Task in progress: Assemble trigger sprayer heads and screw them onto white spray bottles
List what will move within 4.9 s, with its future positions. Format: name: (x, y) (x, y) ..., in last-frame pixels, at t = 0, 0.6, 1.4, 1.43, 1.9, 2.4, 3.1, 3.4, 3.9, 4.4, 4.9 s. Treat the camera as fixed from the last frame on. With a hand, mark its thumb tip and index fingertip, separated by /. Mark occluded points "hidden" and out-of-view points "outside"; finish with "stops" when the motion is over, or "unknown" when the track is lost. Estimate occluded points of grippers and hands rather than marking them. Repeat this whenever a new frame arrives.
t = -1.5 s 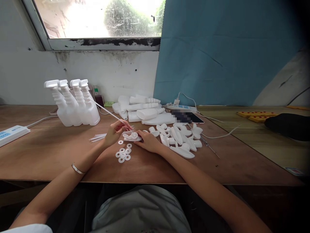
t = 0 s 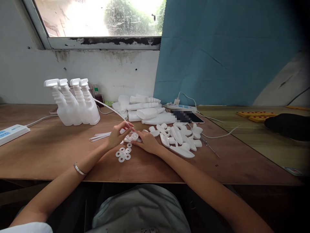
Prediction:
white trigger sprayer head: (133, 137) (134, 138) (133, 137) (133, 138) (133, 137) (138, 131) (165, 116) (168, 115) (175, 113) (175, 115) (173, 115)
thin white dip tube: (114, 111) (119, 110) (125, 110) (125, 110) (123, 113) (120, 108) (147, 103) (148, 103) (147, 92) (148, 94) (146, 99)
white plastic spray bottle: (149, 113) (149, 113) (149, 113) (149, 113) (149, 113) (149, 113) (149, 114) (149, 114) (141, 114) (108, 108) (109, 109)
left hand: (132, 128)/(132, 128) (136, 133)/(133, 132) (136, 133)/(132, 133) (136, 133)/(132, 133) (137, 134)/(132, 135) (131, 125)/(133, 125) (141, 119)/(142, 113) (141, 121)/(145, 113) (132, 119)/(131, 111) (97, 112)/(98, 114) (97, 113)/(98, 115)
right hand: (131, 142)/(134, 133) (131, 142)/(134, 137) (131, 141)/(135, 138) (131, 141)/(135, 138) (131, 141)/(135, 139) (135, 134)/(138, 132) (159, 115)/(161, 117) (163, 114)/(165, 115) (173, 113)/(172, 112) (174, 115)/(173, 116) (172, 115)/(171, 117)

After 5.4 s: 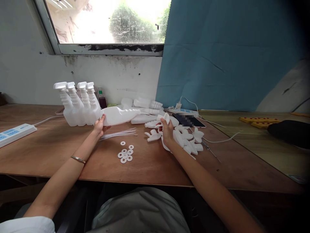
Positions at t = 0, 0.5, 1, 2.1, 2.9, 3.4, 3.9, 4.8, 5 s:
white trigger sprayer head: (165, 118) (156, 122) (155, 124) (156, 125) (155, 125) (156, 127) (156, 131) (153, 127) (155, 127)
white plastic spray bottle: (118, 116) (125, 120) (125, 120) (126, 116) (124, 123) (126, 121) (126, 119) stops
left hand: (105, 114)/(106, 116) (111, 116)/(112, 118) (111, 115)/(112, 115) (110, 116)/(108, 114) (113, 118)/(112, 114) (113, 121)/(115, 120) (110, 120)/(112, 119) (106, 120)/(109, 118) (106, 120)/(110, 119)
right hand: (162, 118)/(163, 121) (150, 124)/(153, 125) (149, 126)/(153, 129) (151, 124)/(153, 131) (150, 124)/(153, 131) (151, 123)/(151, 129) (152, 122)/(150, 128) (155, 120)/(157, 133) (156, 120)/(158, 131)

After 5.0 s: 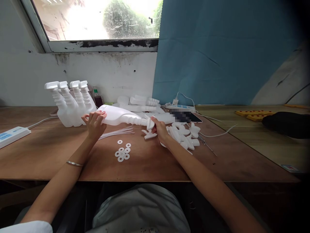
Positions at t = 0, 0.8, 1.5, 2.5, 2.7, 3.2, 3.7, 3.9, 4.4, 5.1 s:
white trigger sprayer head: (150, 124) (161, 97) (100, 91) (93, 85) stops
white plastic spray bottle: (119, 116) (131, 116) (99, 113) (100, 110) stops
white trigger sprayer head: (150, 135) (150, 135) (150, 135) (150, 135) (150, 135) (146, 134) (138, 135) (134, 135) (132, 135) (131, 138)
white ring gasket: (120, 142) (120, 142) (120, 142) (120, 142) (120, 142) (120, 142) (121, 140) (122, 139) (133, 130) (134, 134)
left hand: (102, 120)/(105, 118) (122, 128)/(120, 125) (106, 121)/(102, 117) (105, 122)/(99, 124) (104, 121)/(99, 123) (113, 127)/(109, 126) (121, 142)/(122, 137) (122, 142)/(122, 138) (134, 131)/(133, 128) (136, 140)/(133, 135)
right hand: (152, 117)/(154, 128) (153, 94)/(151, 96) (92, 98)/(102, 95) (134, 121)/(133, 119) (144, 127)/(143, 127) (150, 134)/(147, 129) (142, 136)/(138, 132) (138, 135)/(135, 129) (133, 139)/(134, 129) (134, 141)/(136, 137)

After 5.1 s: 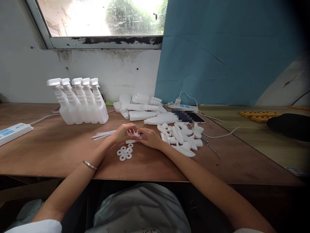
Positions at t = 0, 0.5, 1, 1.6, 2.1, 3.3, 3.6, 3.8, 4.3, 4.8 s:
thin white dip tube: hidden hidden hidden hidden hidden (122, 108) (118, 108) (119, 109) (105, 103) (118, 106)
left hand: (138, 139)/(135, 134) (139, 139)/(135, 137) (138, 141)/(136, 135) (138, 140)/(138, 136) (114, 136)/(112, 133) (125, 121)/(123, 122) (124, 123)/(120, 122) (123, 128)/(120, 127) (127, 120)/(124, 119) (134, 129)/(132, 126)
right hand: (137, 140)/(138, 136) (139, 137)/(138, 136) (140, 139)/(137, 129) (138, 141)/(136, 131) (139, 140)/(136, 130) (138, 139)/(136, 131) stops

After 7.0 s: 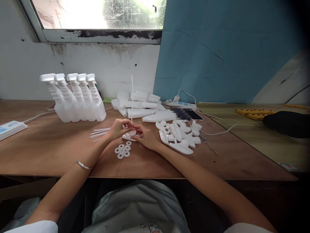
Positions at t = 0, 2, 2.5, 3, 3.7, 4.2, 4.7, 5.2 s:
white trigger sprayer head: (130, 135) (132, 134) (135, 128) (168, 105) (179, 101) (146, 124) (145, 126) (152, 121)
thin white dip tube: (132, 100) (143, 105) (131, 97) (163, 85) (146, 98) hidden hidden hidden
white plastic spray bottle: (123, 100) hidden (123, 93) (111, 93) (86, 104) (112, 117) (114, 122) (124, 119)
right hand: (132, 138)/(133, 130) (133, 137)/(134, 130) (136, 131)/(137, 126) (165, 107)/(169, 101) (176, 104)/(178, 97) (140, 128)/(141, 122) (139, 129)/(138, 124) (143, 124)/(145, 121)

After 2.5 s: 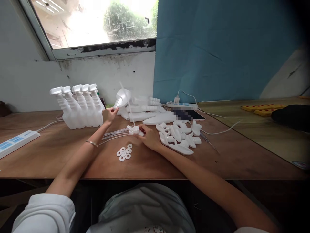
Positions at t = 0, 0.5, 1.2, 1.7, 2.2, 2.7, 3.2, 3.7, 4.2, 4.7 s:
white trigger sprayer head: (135, 131) (164, 108) (174, 103) (143, 127) (143, 129) (150, 124) (150, 124) (152, 123) stops
thin white dip tube: (128, 102) (157, 89) (143, 103) hidden hidden hidden hidden hidden hidden hidden
white plastic spray bottle: (122, 99) (108, 101) (87, 112) (110, 122) (112, 127) (122, 124) (123, 120) (122, 114) (123, 117) (126, 122)
left hand: (118, 108)/(117, 113) (116, 101)/(113, 96) (118, 105)/(117, 101) (133, 124)/(135, 122) (137, 129)/(136, 128) (119, 116)/(115, 115) (107, 113)/(110, 116) (108, 113)/(109, 112) (101, 111)/(109, 114) (112, 117)/(116, 119)
right hand: (135, 134)/(136, 129) (161, 110)/(165, 104) (171, 106)/(173, 99) (138, 131)/(139, 125) (137, 132)/(137, 127) (142, 127)/(144, 124) (142, 127)/(145, 122) (144, 124)/(146, 123) (147, 122)/(148, 123) (146, 122)/(148, 125)

